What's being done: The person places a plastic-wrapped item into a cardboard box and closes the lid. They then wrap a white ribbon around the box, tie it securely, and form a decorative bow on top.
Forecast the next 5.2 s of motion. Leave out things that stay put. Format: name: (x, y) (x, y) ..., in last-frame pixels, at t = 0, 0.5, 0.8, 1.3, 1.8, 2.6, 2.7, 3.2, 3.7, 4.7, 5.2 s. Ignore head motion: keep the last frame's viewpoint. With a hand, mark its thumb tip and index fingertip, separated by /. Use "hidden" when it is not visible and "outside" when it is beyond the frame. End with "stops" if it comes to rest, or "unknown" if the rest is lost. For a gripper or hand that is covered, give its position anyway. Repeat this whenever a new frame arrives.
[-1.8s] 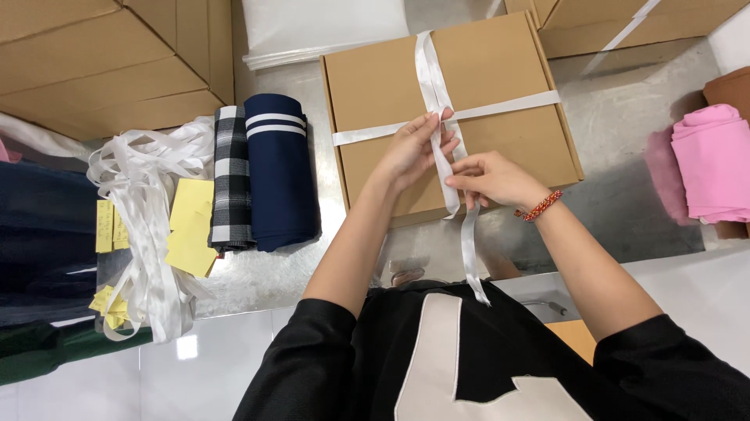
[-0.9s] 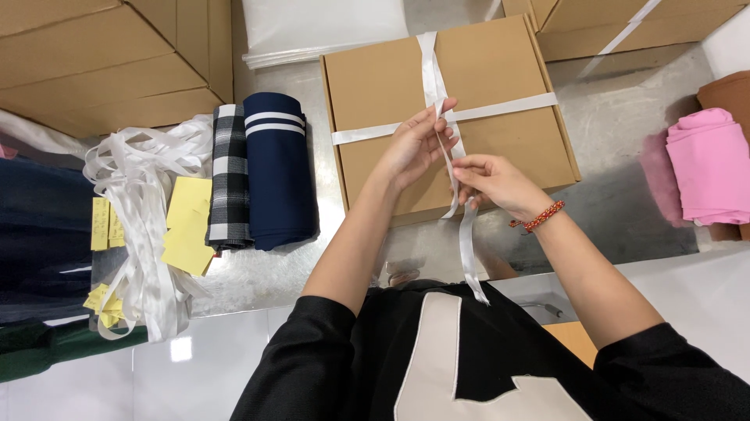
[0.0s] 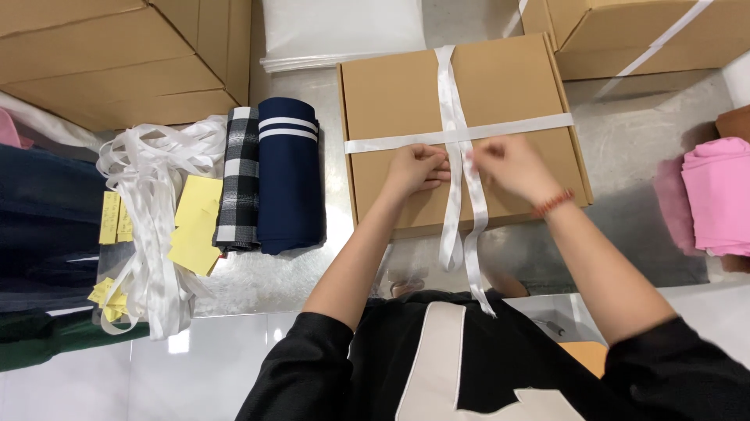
white satin ribbon: (457, 140) (455, 137) (456, 131) (455, 137) (455, 135) (462, 139) (462, 144) (452, 148) (456, 157) (469, 151) (467, 152)
left hand: (443, 158)/(446, 155) (437, 126)/(430, 113) (447, 86)/(443, 96) (446, 93)/(437, 95) (447, 94)/(439, 95) (450, 102)/(439, 103) (449, 108)/(439, 109) (457, 99)/(446, 100) (531, 146)/(528, 145) (435, 173)/(432, 171) (353, 164)/(358, 164)
right hand: (472, 155)/(470, 164) (439, 102)/(444, 97) (448, 28)/(454, 29) (469, 158)/(485, 154) (468, 152)/(478, 151) (480, 180)/(487, 190) (483, 187)/(490, 196) (439, 228)/(441, 240) (395, 214)/(401, 225) (511, 160)/(514, 162) (602, 178)/(622, 194)

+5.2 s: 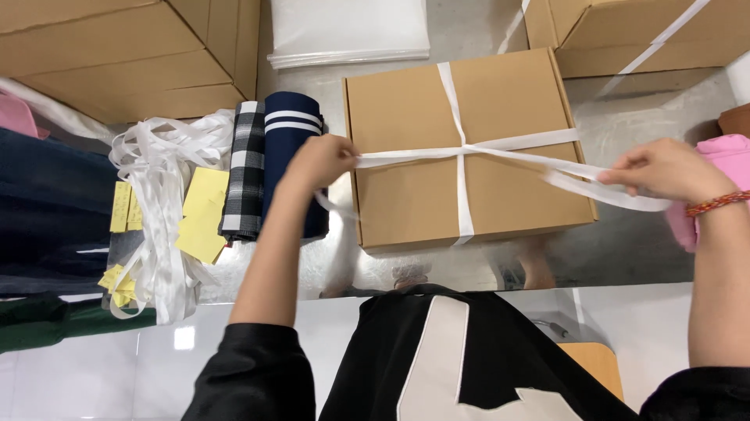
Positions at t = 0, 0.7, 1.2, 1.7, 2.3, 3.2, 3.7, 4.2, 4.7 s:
flat brown cardboard box: (465, 149) (465, 149) (465, 149) (465, 149) (465, 149) (463, 181) (463, 190) (462, 194) (465, 197)
white satin ribbon: (464, 150) (451, 154) (448, 152) (448, 149) (454, 150) (449, 178) (448, 188) (449, 193) (450, 195)
left hand: (352, 161)/(357, 161) (421, 166)/(418, 166) (439, 183)/(434, 182) (448, 175)/(444, 176) (453, 187)/(461, 186) (454, 221)/(461, 214) (450, 230)/(457, 229) (446, 233)/(457, 236) (444, 239)/(454, 245)
right hand: (597, 176)/(617, 193) (488, 166)/(488, 162) (485, 149)/(488, 143) (478, 121)/(478, 120) (447, 103)/(450, 100) (430, 129)/(436, 124) (429, 137)/(436, 132) (432, 144)/(435, 137) (437, 148)/(438, 139)

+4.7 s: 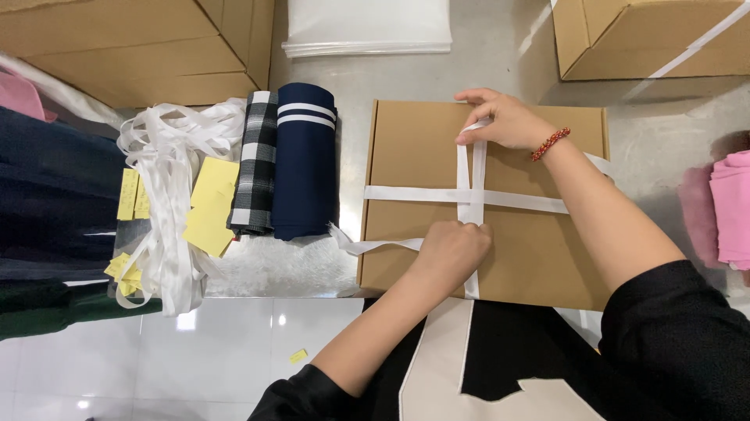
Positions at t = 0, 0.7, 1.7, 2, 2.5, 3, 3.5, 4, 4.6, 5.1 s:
left hand: (462, 242)/(472, 248) (469, 238)/(456, 243) (436, 211)/(434, 212) (453, 193)/(447, 205) (443, 186)/(433, 199) (463, 148)/(458, 175) (486, 179)/(486, 190) (490, 203)/(491, 203) (479, 192)/(486, 182) (489, 196)/(495, 193)
right hand: (460, 147)/(461, 138) (472, 130)/(480, 130) (543, 217)/(536, 233) (592, 178)/(590, 209) (506, 213)/(512, 235) (515, 210)/(510, 237) (492, 194)/(479, 207) (479, 194)/(462, 188) (489, 202)/(493, 190) (501, 198)/(501, 185)

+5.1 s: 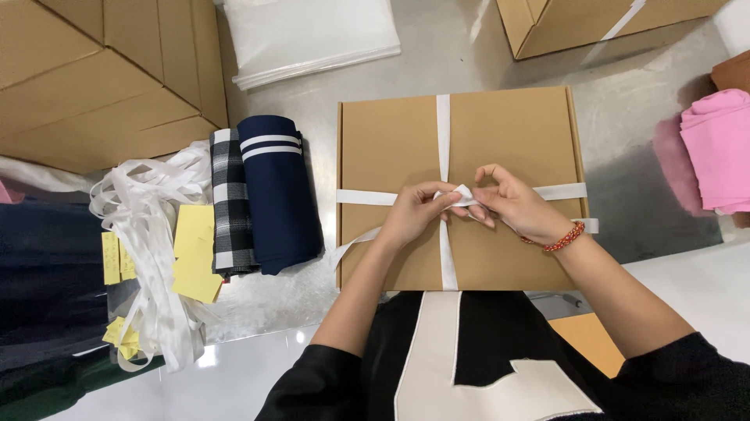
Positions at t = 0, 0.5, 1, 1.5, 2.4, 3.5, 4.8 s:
left hand: (463, 194)/(468, 190) (457, 202)/(465, 196) (455, 203)/(465, 198) (433, 194)/(440, 193) (425, 211)/(422, 187) (461, 180)/(455, 178) (400, 214)/(396, 211)
right hand: (476, 192)/(473, 179) (489, 179)/(481, 176) (469, 196)/(462, 195) (496, 185)/(492, 185) (508, 190)/(512, 164) (528, 144)/(518, 146) (457, 213)/(448, 190)

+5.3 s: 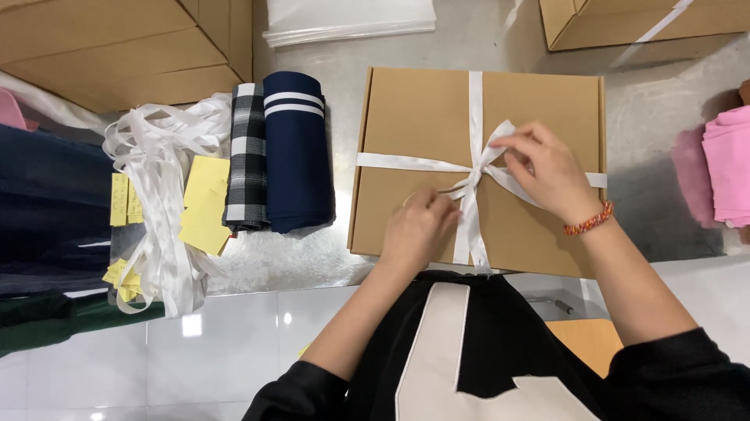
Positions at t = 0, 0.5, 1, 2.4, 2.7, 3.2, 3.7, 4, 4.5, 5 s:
flat brown cardboard box: (482, 168) (482, 168) (482, 168) (482, 168) (482, 168) (482, 168) (478, 168) (459, 139) (461, 116) (463, 113)
white satin ribbon: (476, 173) (474, 174) (468, 178) (471, 171) (468, 174) (467, 170) (468, 170) (453, 140) (457, 114) (457, 113)
left hand: (453, 219)/(447, 211) (423, 168)/(421, 157) (428, 137)/(426, 130) (473, 153)/(466, 147) (410, 158)/(419, 146) (408, 151)/(400, 144) (365, 155)/(356, 151) (352, 137)/(346, 131) (356, 127)/(345, 122) (364, 134)/(342, 124)
right hand: (510, 159)/(496, 145) (485, 187)/(479, 169) (464, 196)/(464, 201) (479, 205)/(487, 205) (516, 156)/(528, 138) (525, 159)/(526, 155) (580, 152)/(600, 151) (552, 104)/(575, 101) (566, 82)/(570, 72) (542, 89)/(544, 84)

